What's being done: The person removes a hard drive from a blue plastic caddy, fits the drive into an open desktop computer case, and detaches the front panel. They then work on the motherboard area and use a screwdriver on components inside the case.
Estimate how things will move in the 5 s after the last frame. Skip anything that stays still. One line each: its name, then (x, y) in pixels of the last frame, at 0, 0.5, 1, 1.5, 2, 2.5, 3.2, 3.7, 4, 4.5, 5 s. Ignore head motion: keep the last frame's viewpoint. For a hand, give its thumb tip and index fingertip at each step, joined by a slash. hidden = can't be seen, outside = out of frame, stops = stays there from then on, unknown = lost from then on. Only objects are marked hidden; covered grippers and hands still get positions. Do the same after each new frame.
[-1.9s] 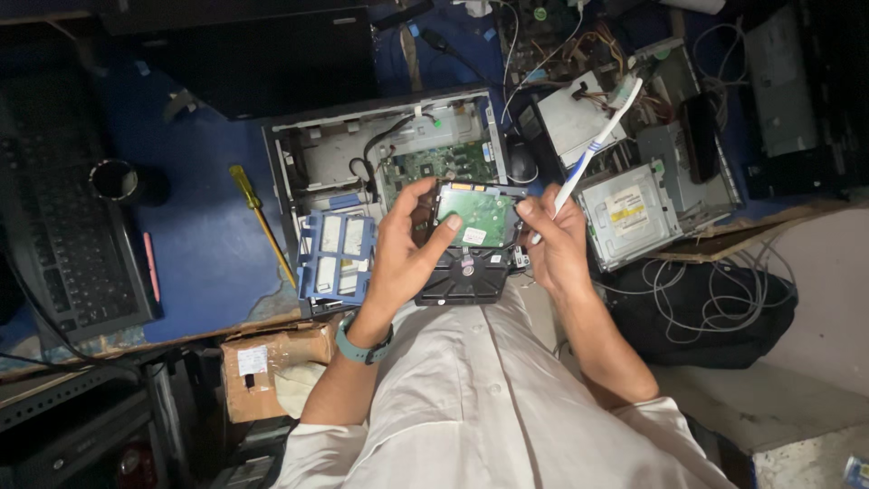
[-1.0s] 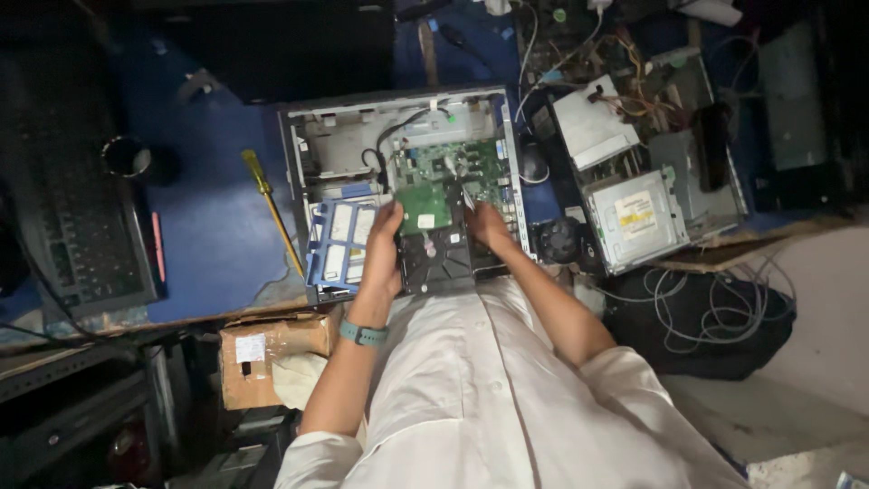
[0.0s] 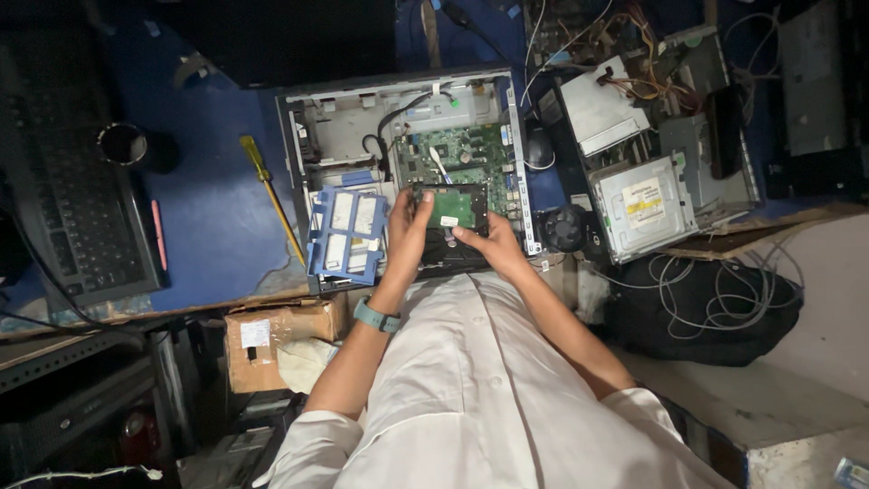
hard drive: (449, 225) (498, 207) (484, 210) (502, 188) (486, 178) (474, 176) (470, 184) (452, 189) (452, 173) (449, 163) (452, 179)
blue plastic drive caddy: (348, 235) (351, 232) (358, 216) (425, 183) (432, 176) (433, 186) (439, 187) (417, 194) (415, 182) (413, 170) (411, 184)
left hand: (427, 194)/(428, 190) (331, 231)/(299, 205) (329, 215)/(322, 206) (410, 192)/(402, 170) (439, 214)/(415, 177) (454, 224)/(426, 183) (459, 215)/(433, 178) (419, 202)/(424, 178) (416, 189)/(422, 167) (413, 182)/(427, 166) (420, 201)/(419, 167)
right hand: (457, 232)/(456, 219) (529, 206)/(495, 201) (542, 182)/(461, 183) (546, 174)/(502, 167) (471, 224)/(505, 158) (453, 207)/(498, 141) (451, 185)/(486, 146) (455, 259)/(467, 181) (468, 229)/(461, 188) (470, 223)/(462, 193) (474, 204)/(502, 150)

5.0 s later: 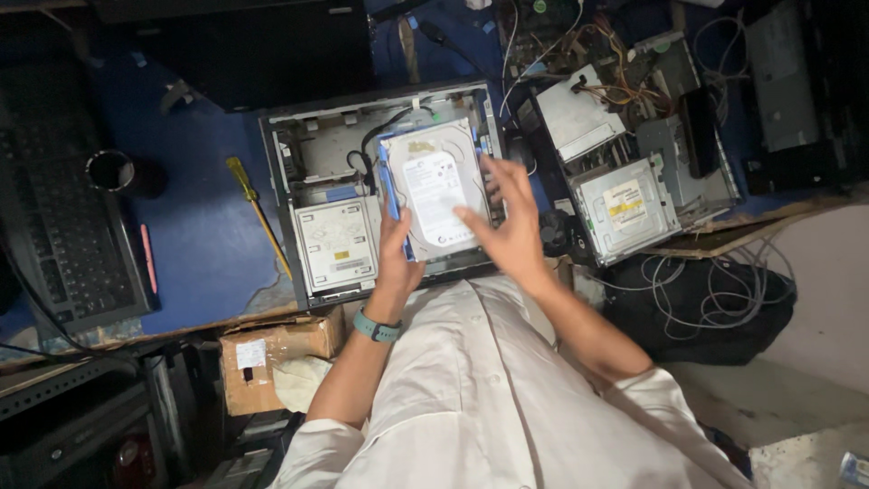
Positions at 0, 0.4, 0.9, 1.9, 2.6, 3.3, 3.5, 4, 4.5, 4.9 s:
hard drive: (437, 190) (453, 217) (491, 217) (492, 216) (454, 180) (448, 167) (509, 128) (505, 218) (520, 222) (525, 214)
blue plastic drive caddy: (396, 197) (423, 173) (455, 199) (479, 194) (431, 204) (420, 183) (436, 164) (448, 243) (458, 233) (463, 232)
left hand: (407, 213)/(405, 180) (427, 233)/(403, 189) (443, 255)/(426, 211) (463, 249)/(450, 210) (438, 202)/(440, 183) (430, 183)/(423, 165) (405, 174)/(414, 158) (451, 193)/(467, 190) (461, 180)/(478, 201) (468, 183)/(483, 172)
right hand: (459, 214)/(483, 159) (469, 199)/(473, 174) (521, 210)/(523, 177) (518, 221)/(552, 196) (496, 158)/(490, 126) (471, 165)/(486, 128) (536, 134)/(539, 100) (502, 205)/(476, 182) (516, 183)/(513, 166) (520, 172)/(525, 155)

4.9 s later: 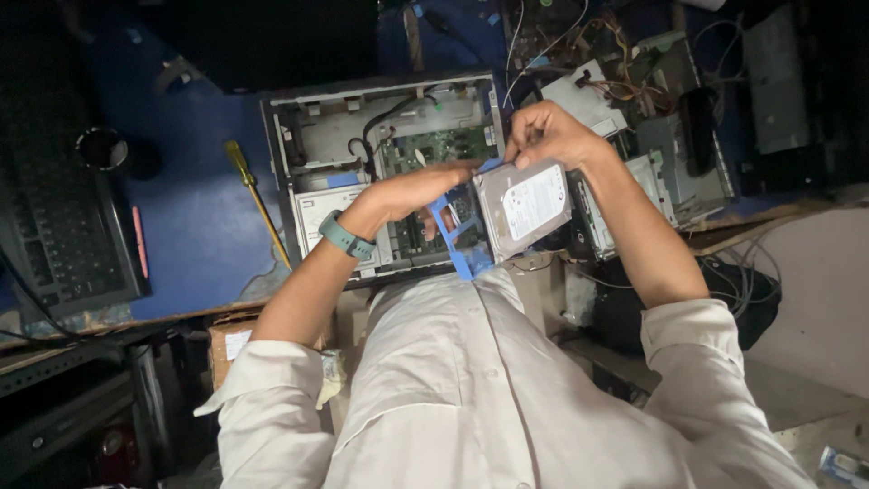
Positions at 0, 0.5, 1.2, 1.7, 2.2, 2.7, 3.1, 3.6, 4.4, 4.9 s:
hard drive: (524, 208) (509, 216) (499, 249) (500, 228) (506, 224) (487, 224) (523, 247) (521, 259) (484, 243) (467, 242)
blue plastic drive caddy: (463, 224) (468, 229) (483, 251) (485, 227) (496, 219) (485, 204) (524, 242) (522, 253) (479, 236) (463, 236)
left hand: (470, 175)/(484, 165) (479, 159)/(488, 173) (476, 212)/(486, 183) (476, 263)/(470, 186) (468, 272)/(458, 207) (451, 237)/(440, 203) (476, 273)/(475, 237) (481, 278)/(481, 243) (455, 259)/(451, 202) (460, 206)/(460, 179)
right hand: (521, 166)/(526, 149) (509, 180)/(523, 163) (478, 157)/(510, 157) (523, 169)/(545, 140) (534, 200)/(553, 175) (518, 225)/(530, 182) (533, 260)/(538, 216) (540, 245)/(540, 230) (500, 256)/(514, 232) (479, 227)/(496, 197)

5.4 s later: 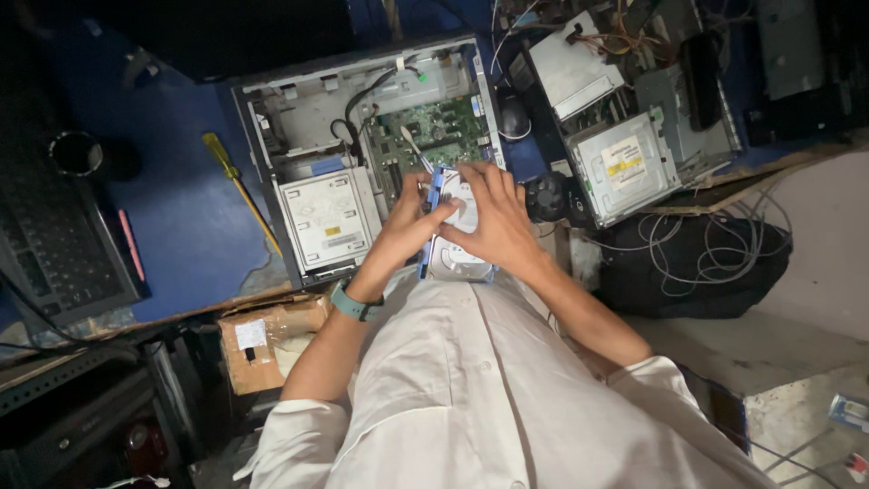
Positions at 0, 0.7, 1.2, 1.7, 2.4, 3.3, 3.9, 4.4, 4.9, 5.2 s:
hard drive: (460, 228) (466, 233) (463, 236) (466, 238) (465, 235) (457, 221) (453, 248) (451, 249) (428, 237) (434, 239)
blue plastic drive caddy: (443, 224) (439, 234) (435, 238) (437, 240) (441, 235) (454, 223) (445, 250) (444, 252) (421, 243) (427, 245)
left hand: (455, 198)/(436, 176) (425, 192)/(424, 193) (418, 201)/(422, 201) (421, 195)/(426, 202) (436, 215)/(428, 191) (428, 201)/(400, 152) (468, 203)/(466, 184) (458, 201)/(461, 183) (417, 184)/(422, 183) (420, 185)/(424, 183)
right hand: (445, 231)/(462, 167) (435, 220)/(444, 177) (427, 225)/(434, 185) (430, 227)/(433, 188) (441, 228)/(445, 175) (498, 185)/(504, 168) (484, 208)/(484, 185) (479, 207)/(479, 184) (487, 254)/(485, 224) (496, 253)/(492, 227)

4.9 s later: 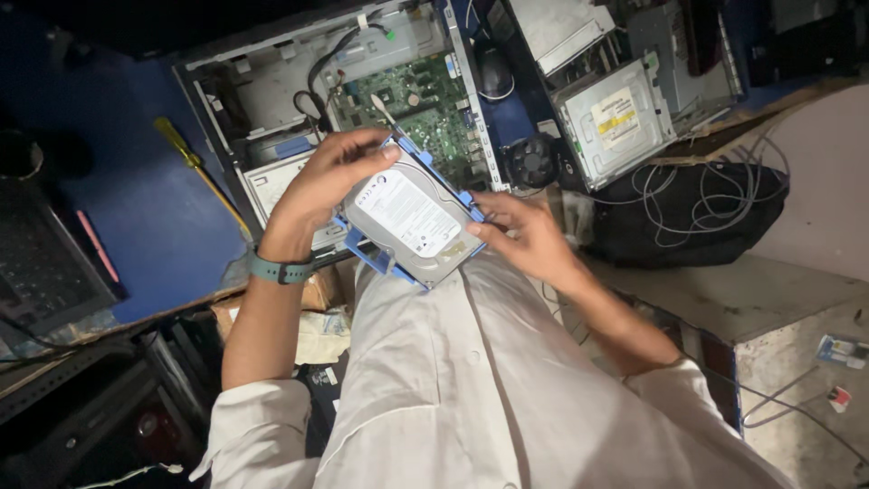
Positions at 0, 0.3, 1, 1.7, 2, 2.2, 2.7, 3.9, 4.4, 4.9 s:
hard drive: (411, 213) (418, 215) (403, 194) (439, 210) (473, 233) (474, 240) (470, 233) (468, 260) (474, 257) (481, 241)
blue plastic drive caddy: (405, 220) (411, 221) (418, 205) (432, 225) (463, 242) (464, 250) (470, 246) (461, 271) (472, 267) (481, 251)
left hand: (395, 157)/(401, 155) (398, 158)/(403, 154) (397, 150)/(418, 166) (389, 147)/(402, 147) (455, 266)/(454, 216) (454, 265)/(454, 229) (448, 300)/(450, 289) (447, 322)/(456, 307) (458, 335)/(454, 325) (469, 319)/(469, 313)
right hand: (474, 227)/(471, 195) (483, 225)/(478, 197) (467, 206)/(468, 150) (465, 233)/(459, 207) (474, 240)/(472, 211) (473, 244)/(472, 218) (501, 298)/(469, 289) (538, 361)/(489, 327) (542, 346)/(492, 310) (565, 334)/(507, 301)

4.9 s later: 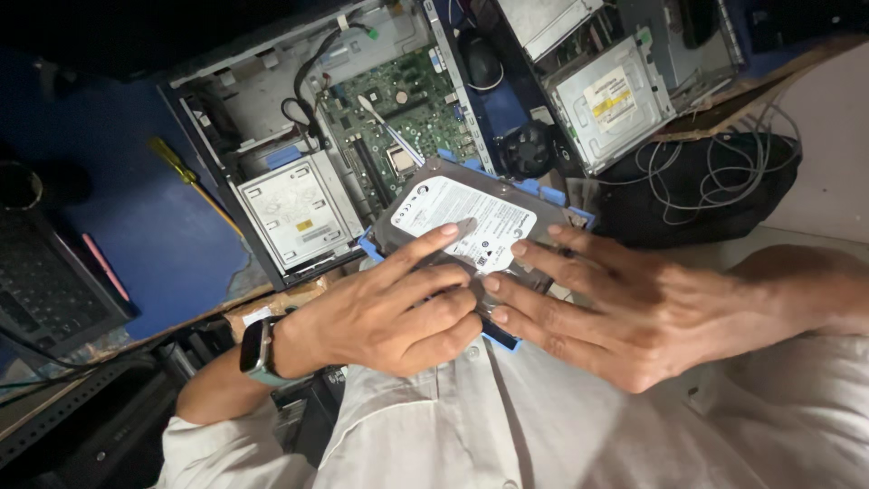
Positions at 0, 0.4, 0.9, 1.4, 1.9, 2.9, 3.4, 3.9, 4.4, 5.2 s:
hard drive: (475, 239) (480, 238) (488, 249) (474, 258) (480, 251) (489, 232) (508, 206) (427, 135) (365, 138) (389, 174)
blue plastic drive caddy: (475, 250) (480, 247) (488, 259) (474, 268) (480, 261) (470, 221) (474, 210) (413, 158) (362, 147) (389, 161)
left hand: (468, 319)/(467, 313) (467, 322)/(471, 312) (460, 336)/(472, 332) (460, 334)/(461, 337) (468, 329)/(462, 322) (459, 227)/(452, 183) (466, 233)/(455, 186) (324, 177)/(334, 131) (379, 207)/(343, 157) (392, 186)/(331, 121)
right hand: (567, 328)/(504, 299) (546, 338)/(513, 313) (518, 322)/(504, 303) (500, 328)/(488, 311) (516, 317)/(497, 296) (477, 235)/(476, 198) (486, 228)/(478, 190) (449, 206)/(431, 196) (492, 186)/(490, 127) (464, 203)/(465, 167)

